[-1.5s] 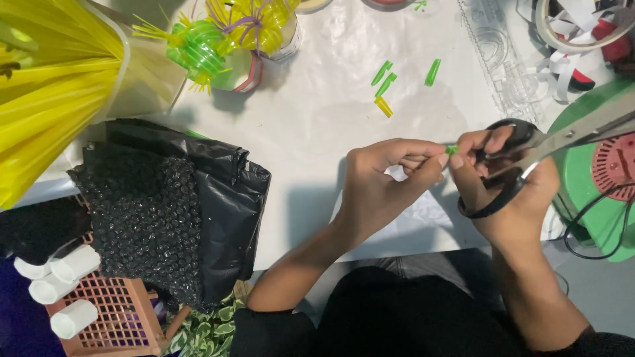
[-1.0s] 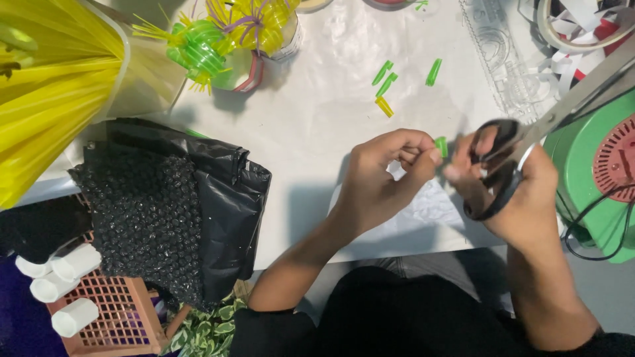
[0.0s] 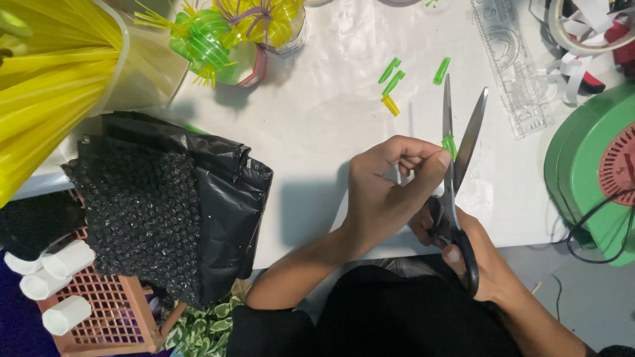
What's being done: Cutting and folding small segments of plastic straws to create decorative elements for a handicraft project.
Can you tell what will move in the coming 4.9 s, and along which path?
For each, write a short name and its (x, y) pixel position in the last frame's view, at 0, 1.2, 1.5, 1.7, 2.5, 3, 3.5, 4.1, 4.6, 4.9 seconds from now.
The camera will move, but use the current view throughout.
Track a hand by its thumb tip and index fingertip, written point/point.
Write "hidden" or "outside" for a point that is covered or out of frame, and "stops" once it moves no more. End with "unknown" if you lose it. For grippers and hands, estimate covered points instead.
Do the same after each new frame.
short green straw piece: (449, 147) (449, 147) (448, 147) (447, 147) (442, 153) (450, 150) (444, 159) (440, 166) stops
left hand: (440, 158)/(439, 163) (442, 159)/(441, 165) (442, 159)/(440, 163) (439, 158)/(438, 165) (431, 164)/(434, 171) (439, 155)/(439, 160) (431, 162)/(430, 177) (430, 169)/(425, 180) (426, 171)/(419, 185) (430, 171)/(426, 183)
right hand: (444, 245)/(429, 236) (440, 237)/(421, 228) (438, 234)/(422, 230) (441, 234)/(427, 233) (446, 238)/(439, 243) (445, 235)/(436, 240) (448, 238)/(439, 241) (448, 240)/(441, 238) (449, 239)/(450, 238) (454, 241)/(452, 238)

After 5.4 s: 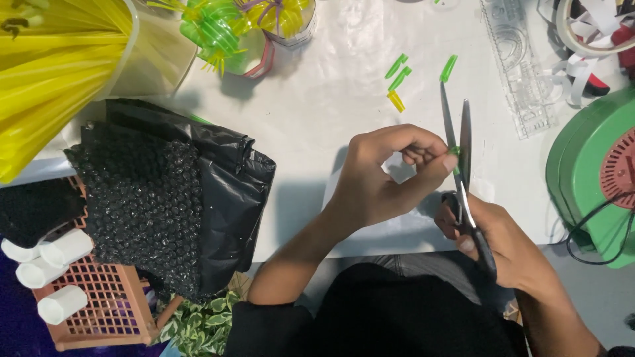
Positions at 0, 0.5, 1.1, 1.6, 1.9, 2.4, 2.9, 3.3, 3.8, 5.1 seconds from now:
black-handled scissors: (463, 194) (459, 197) (461, 198) (460, 198) (462, 195) (464, 191) (463, 191) (463, 191) (462, 190) (467, 207)
short green straw piece: (454, 159) (449, 163) (450, 165) (448, 170) (449, 162) (458, 147) (458, 148) (457, 148) (455, 149) (446, 174)
left hand: (450, 162)/(447, 162) (438, 151)/(436, 167) (442, 158)/(441, 169) (442, 162)/(441, 166) (446, 156)/(444, 163) (448, 154)/(445, 165) (446, 158)/(444, 170) (447, 157)/(443, 170) (444, 156)/(444, 169) (435, 179)/(434, 187)
right hand: (462, 235)/(455, 233) (457, 238)/(453, 235) (462, 240)/(458, 236) (466, 239)/(459, 238) (467, 237)/(458, 237) (463, 233)/(453, 232) (464, 235)/(456, 234) (465, 234)/(456, 236) (464, 233)/(453, 234) (487, 251)/(469, 250)

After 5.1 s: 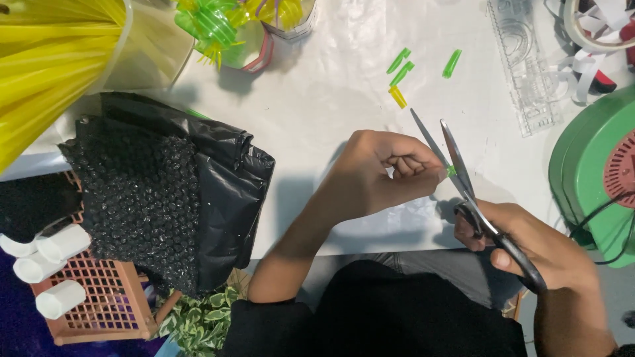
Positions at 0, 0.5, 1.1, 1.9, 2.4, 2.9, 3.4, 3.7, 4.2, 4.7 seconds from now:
black-handled scissors: (471, 204) (468, 205) (468, 204) (480, 169) (424, 179) stops
short green straw piece: (450, 171) (448, 171) (447, 171) (400, 93) (433, 108) (470, 142) (472, 142) (472, 145) (466, 140) (456, 150)
left hand: (439, 176)/(438, 184) (439, 177)/(438, 187) (439, 175)/(439, 183) (390, 106)/(394, 103) (424, 118)/(427, 119) (461, 151)/(462, 154) (462, 150)/(463, 152) (458, 143)/(461, 153) (464, 146)/(462, 137) (449, 138)/(455, 144)
right hand: (491, 250)/(471, 248) (487, 248)/(471, 248) (483, 244)/(474, 249) (463, 203)/(476, 201) (444, 206)/(465, 166) (485, 148)/(485, 136) (479, 141)/(478, 142) (476, 139)/(473, 144) (475, 135)/(470, 141) (467, 140)/(467, 144)

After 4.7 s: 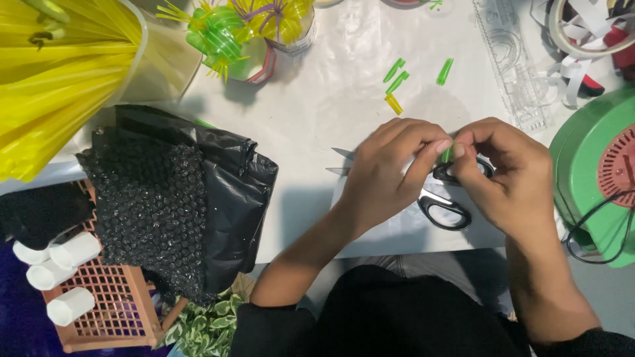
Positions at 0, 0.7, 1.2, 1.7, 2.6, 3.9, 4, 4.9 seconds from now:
short green straw piece: (446, 154) (393, 107) (395, 105) (397, 103) (379, 82) stops
short green straw piece: (444, 71) (444, 71) (444, 71) (444, 71) (444, 72) (436, 135) (432, 133) (446, 123)
left hand: (438, 142)/(444, 148) (383, 103)/(389, 105) (385, 104)/(389, 106) (388, 97)/(392, 97) (373, 76)/(378, 72) (428, 136)/(435, 129) (419, 126)/(430, 120) (432, 132)/(436, 136)
right hand: (458, 145)/(458, 149) (470, 17)/(462, 30) outside/(468, 9) (406, 109)/(408, 89) (453, 80)/(460, 66) (441, 136)/(440, 126) (437, 135)/(437, 129) (441, 136)/(447, 136)

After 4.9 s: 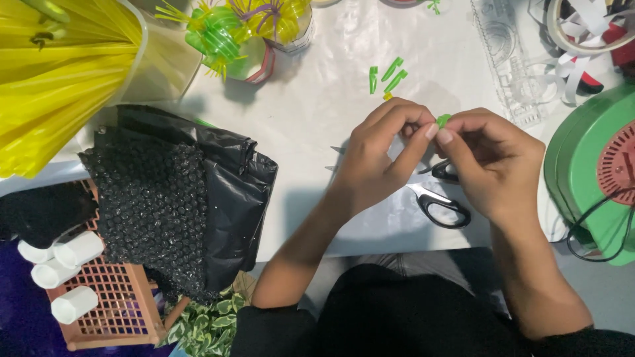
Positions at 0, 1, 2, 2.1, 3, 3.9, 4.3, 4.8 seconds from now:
black-handled scissors: (409, 180) (429, 206) (454, 194) (453, 193) (451, 192) (449, 187) (451, 186) (454, 190)
short green straw piece: (443, 121) (406, 109) (451, 138) (451, 137) (451, 140) (450, 138) (448, 138) (445, 144)
left hand: (429, 130)/(434, 133) (399, 122)/(398, 122) (441, 153)/(442, 155) (443, 152)/(441, 156) (445, 154)/(439, 163) (442, 152)/(440, 160) (441, 151)/(440, 158) (436, 155)/(434, 165)
right hand: (439, 134)/(445, 134) (458, 245)/(469, 209) (455, 242)/(429, 236) (454, 238)/(427, 232) (447, 236)/(423, 234) (444, 228)/(423, 232) (448, 227)/(431, 231) (452, 232)/(446, 237)

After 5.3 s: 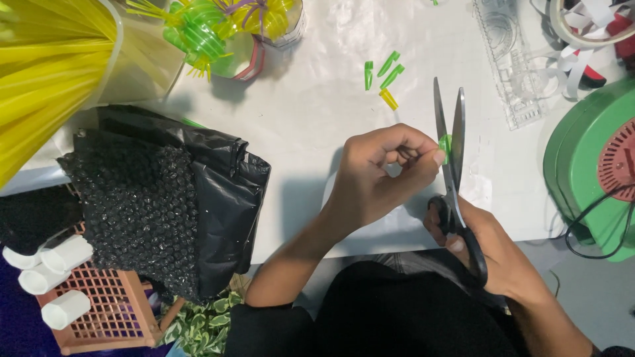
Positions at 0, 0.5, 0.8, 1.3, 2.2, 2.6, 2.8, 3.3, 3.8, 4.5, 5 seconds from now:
black-handled scissors: (452, 192) (451, 190) (456, 193) (454, 192) (459, 195) (459, 195) (458, 195) (456, 197) (454, 197) (446, 180) (466, 204)
short green straw piece: (446, 148) (446, 144) (451, 153) (450, 153) (441, 161) (440, 162) (437, 165) (432, 168) (430, 169) (442, 129) (444, 147)
left hand: (436, 158)/(431, 168) (438, 148)/(434, 158) (442, 155)/(438, 165) (440, 155)/(436, 168) (436, 162)/(430, 174) (435, 163)/(421, 179) (432, 162)/(416, 181) (426, 166)/(415, 182) (424, 166)/(411, 183) (431, 141)/(432, 150) (430, 156)/(435, 157)
right hand: (453, 236)/(441, 238) (452, 231)/(439, 233) (453, 235)/(437, 236) (450, 234)/(436, 233) (461, 236)/(448, 230) (462, 234)/(455, 232) (464, 238)/(456, 232) (461, 238)/(455, 235) (463, 238)/(456, 238) (432, 224)/(438, 212) (471, 255)/(460, 245)

